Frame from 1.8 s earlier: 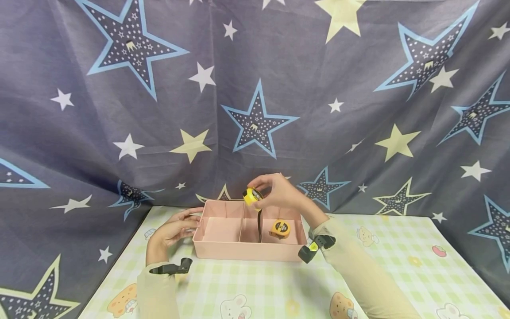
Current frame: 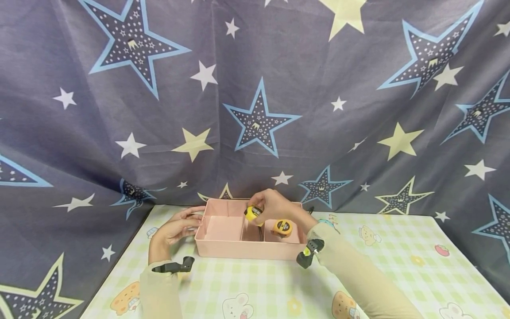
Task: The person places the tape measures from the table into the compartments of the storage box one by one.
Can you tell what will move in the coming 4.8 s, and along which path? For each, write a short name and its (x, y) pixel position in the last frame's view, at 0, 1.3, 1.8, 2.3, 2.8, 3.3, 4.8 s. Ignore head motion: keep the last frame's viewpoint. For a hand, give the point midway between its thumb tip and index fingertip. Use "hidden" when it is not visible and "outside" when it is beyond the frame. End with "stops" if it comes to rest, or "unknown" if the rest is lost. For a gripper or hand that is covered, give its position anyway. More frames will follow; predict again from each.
yellow tape measure with black strap: (255, 215) (253, 221) (253, 222) (253, 231) (254, 232) (253, 232) (250, 232)
right hand: (245, 215) (243, 223) (244, 225) (253, 218) (251, 219) (246, 221) (248, 228)

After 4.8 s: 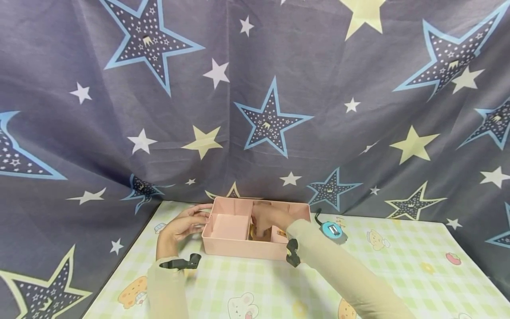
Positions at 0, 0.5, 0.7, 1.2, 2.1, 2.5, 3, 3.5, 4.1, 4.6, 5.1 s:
yellow tape measure with black strap: (257, 231) (257, 229) (260, 227) stops
right hand: (255, 227) (253, 227) (253, 226) (253, 221) (253, 224) (253, 223) (254, 219) (253, 218) (259, 212) (286, 205) (307, 206)

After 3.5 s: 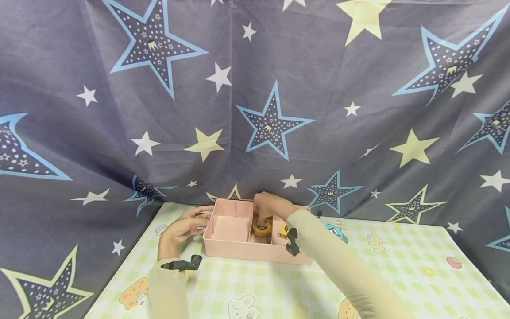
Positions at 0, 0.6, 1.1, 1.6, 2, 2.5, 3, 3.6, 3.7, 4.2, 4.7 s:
right hand: (254, 220) (260, 214) (287, 207) (308, 209) (317, 217) (321, 229) (322, 234) stops

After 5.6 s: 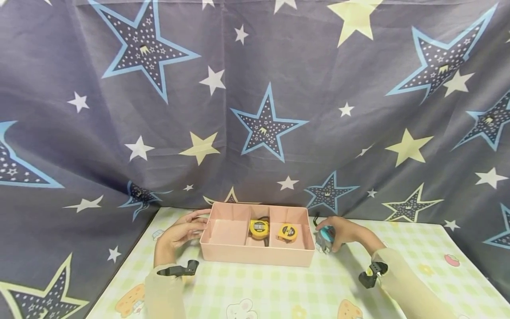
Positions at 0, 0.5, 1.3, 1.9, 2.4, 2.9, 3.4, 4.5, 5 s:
blue and gray tape measure: (326, 236) (327, 235) (328, 231) (331, 223) (328, 209) (320, 201) (306, 193) (268, 166) (251, 165)
right hand: (319, 240) (319, 238) (320, 230) (320, 224) (316, 211) (306, 202) (296, 193) (258, 167) (241, 166)

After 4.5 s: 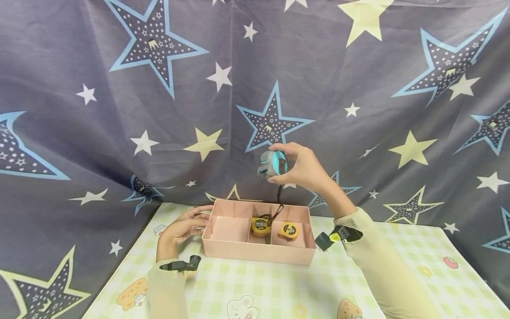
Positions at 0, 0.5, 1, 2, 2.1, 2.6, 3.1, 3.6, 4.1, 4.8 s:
blue and gray tape measure: (273, 164) (257, 162) (244, 166) (245, 181) (245, 182) (246, 189) (242, 194) (239, 200) (237, 204) (235, 208)
right hand: (263, 165) (246, 164) (234, 166) (234, 181) (235, 183) (236, 189) (232, 195) (228, 200) (227, 205) (226, 210)

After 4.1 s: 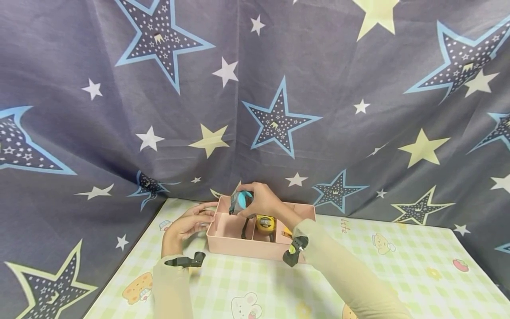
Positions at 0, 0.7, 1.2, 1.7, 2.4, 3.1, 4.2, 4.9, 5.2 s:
blue and gray tape measure: (241, 202) (240, 206) (238, 209) (238, 211) (239, 212) (240, 213) (235, 217) (235, 218) (235, 221)
right hand: (232, 202) (231, 208) (229, 211) (230, 215) (230, 215) (228, 213) (223, 217) stops

